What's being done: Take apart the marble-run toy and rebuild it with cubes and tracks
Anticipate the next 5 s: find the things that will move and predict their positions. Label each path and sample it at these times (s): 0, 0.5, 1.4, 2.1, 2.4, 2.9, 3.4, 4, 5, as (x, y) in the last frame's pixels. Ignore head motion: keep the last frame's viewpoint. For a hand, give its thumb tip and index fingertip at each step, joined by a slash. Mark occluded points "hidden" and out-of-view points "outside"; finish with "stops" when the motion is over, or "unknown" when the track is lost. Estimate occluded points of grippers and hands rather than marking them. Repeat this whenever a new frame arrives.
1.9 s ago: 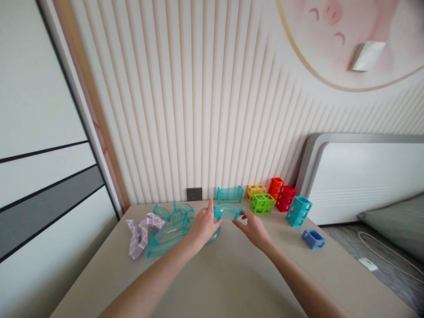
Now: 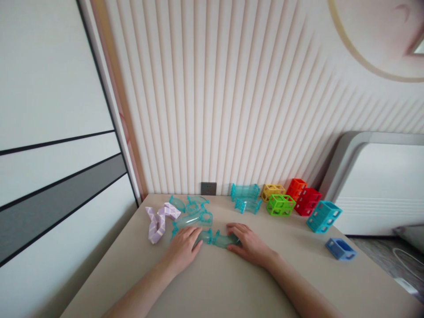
curved teal half-track: (178, 203) (178, 203) (178, 203) (178, 203) (178, 203) (178, 203) (178, 203) (175, 202) (252, 210)
long wavy teal half-track: (196, 236) (200, 244) (207, 256) (203, 250) (203, 250) (203, 250) (203, 250) (203, 250) (195, 248)
short teal half-track: (197, 202) (197, 202) (197, 202) (197, 202) (197, 202) (196, 201) (183, 187) (199, 207) (199, 207)
left hand: (198, 239)/(203, 229) (204, 248)/(210, 239) (197, 237)/(197, 234) (190, 235)/(192, 233) (187, 233)/(191, 234) (186, 234)/(190, 233) (183, 222)/(182, 213) (186, 227)/(181, 218) (215, 269)/(226, 254)
right hand: (229, 247)/(227, 237) (233, 239)/(228, 231) (230, 240)/(226, 233) (227, 229)/(223, 225) (205, 202)/(203, 198) (204, 199)/(202, 197) (187, 195)/(190, 188) (177, 202)/(181, 194) (247, 214)/(254, 216)

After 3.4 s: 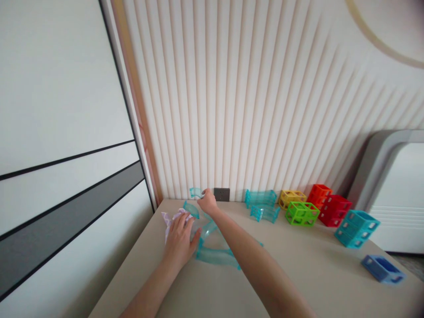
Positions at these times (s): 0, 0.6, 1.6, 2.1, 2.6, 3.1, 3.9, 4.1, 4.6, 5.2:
curved teal half-track: (191, 210) (189, 208) (272, 218) (257, 243) (245, 260) (244, 261) (241, 262) (242, 264) stops
long wavy teal half-track: (217, 256) (217, 256) (216, 258) (206, 247) stops
short teal half-track: (197, 193) (214, 214) stops
left hand: (198, 229)/(196, 219) (201, 235)/(196, 224) (234, 282)/(244, 266) (228, 263)/(228, 235) (234, 273)/(234, 250) (232, 274)/(235, 248) (234, 276)/(233, 246) (235, 281)/(234, 248) (235, 284)/(235, 249) (236, 285)/(236, 252)
right hand: (201, 201)/(203, 194) (191, 208)/(195, 200) (265, 223)/(273, 225) (253, 249)/(255, 240) (248, 268)/(242, 241) (244, 272)/(240, 235) (237, 274)/(233, 245) (238, 277)/(232, 249) (240, 276)/(232, 248) (240, 279)/(230, 253)

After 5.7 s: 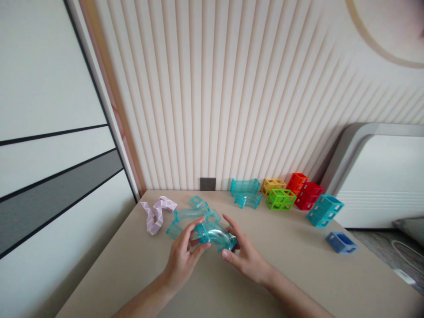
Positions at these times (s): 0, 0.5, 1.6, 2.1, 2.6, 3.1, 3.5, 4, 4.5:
curved teal half-track: hidden hidden (223, 241) (229, 236) (249, 218) (254, 219) (253, 215) (247, 226) (243, 233)
curved teal half-track: (217, 235) (214, 229) (205, 220) (206, 222) (212, 224) (240, 241) (236, 242) (233, 243) (232, 242)
left hand: (207, 242)/(202, 222) (203, 233)/(197, 217) (196, 222)/(192, 215) (196, 223)/(193, 219) (202, 228)/(198, 219) (234, 241)/(229, 227) (226, 246)/(220, 233) (223, 246)/(217, 234) (223, 241)/(219, 224)
right hand: (221, 251)/(222, 217) (219, 243)/(229, 214) (224, 248)/(218, 234) (232, 239)/(225, 234) (252, 205)/(241, 214) (253, 206)/(248, 205) (245, 216)/(242, 214) (240, 226)/(239, 223) (237, 235)/(234, 231)

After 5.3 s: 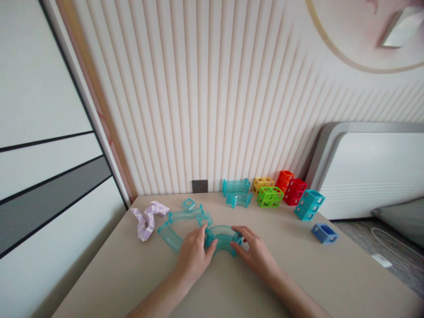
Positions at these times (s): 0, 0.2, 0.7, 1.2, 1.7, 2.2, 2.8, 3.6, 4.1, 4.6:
left hand: (213, 238)/(208, 225) (214, 242)/(208, 224) (212, 241)/(207, 221) (211, 240)/(206, 223) (210, 246)/(206, 223) stops
right hand: (232, 242)/(230, 229) (233, 242)/(231, 227) (233, 241)/(232, 229) (233, 242)/(231, 229) (233, 244)/(230, 231) (234, 241)/(233, 228) (233, 244)/(231, 230) (235, 247)/(234, 223) (234, 249)/(234, 224) (234, 251)/(234, 221)

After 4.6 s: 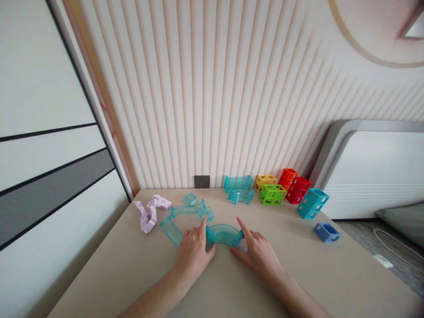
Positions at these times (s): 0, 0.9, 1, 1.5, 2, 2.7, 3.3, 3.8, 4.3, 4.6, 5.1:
curved teal half-track: (224, 231) (225, 229) (225, 229) (241, 215) (247, 208) stops
curved teal half-track: (224, 237) (225, 235) (225, 234) (241, 219) (247, 212) stops
long wavy teal half-track: (187, 210) (187, 210) (187, 210) (187, 210) (187, 210) (187, 210) (187, 210) (187, 210) (187, 210) (185, 212) (180, 217)
short teal half-track: (207, 214) (207, 214) (207, 214) (207, 214) (207, 214) (207, 214) (207, 214) (207, 214) (209, 216) (211, 224) (213, 221)
left hand: (208, 241)/(206, 219) (210, 240)/(207, 215) (210, 241)/(207, 214) (210, 240)/(208, 214) (210, 242)/(210, 215) (212, 244)/(211, 216) (213, 244)/(212, 217) (212, 239)/(213, 217) (209, 230)/(206, 214) (198, 214)/(198, 210) (197, 199)/(194, 196)
right hand: (235, 246)/(236, 217) (236, 241)/(241, 213) (237, 241)/(242, 212) (250, 224)/(258, 203) (256, 215)/(263, 198) (255, 215)/(262, 198) (253, 218)/(263, 199) (238, 225)/(234, 214) (210, 231)/(204, 216) (214, 233)/(208, 227) (213, 232)/(212, 231)

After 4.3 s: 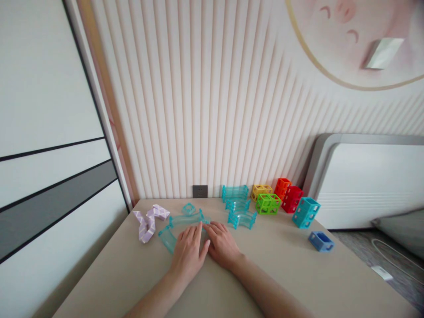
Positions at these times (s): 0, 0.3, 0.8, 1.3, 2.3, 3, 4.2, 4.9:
short teal half-track: (189, 209) (189, 209) (192, 208) (199, 208) (203, 231) (203, 236) (205, 233) (207, 239)
short teal half-track: (206, 225) (208, 233) (210, 230) (216, 225) (209, 237) (208, 245) (208, 236) (209, 244)
left hand: (206, 240)/(203, 223) (195, 223)/(195, 219) (195, 209)/(192, 206) (198, 215)/(199, 214) (201, 243)/(200, 223) (199, 240)/(202, 226) (206, 241)/(207, 237) (207, 244)/(204, 247)
right hand: (207, 241)/(201, 225) (211, 243)/(205, 237) (209, 241)/(209, 240) (215, 227)/(216, 234) (212, 242)/(204, 239) (212, 249)/(203, 246) (213, 242)/(214, 222) (208, 253)/(207, 228)

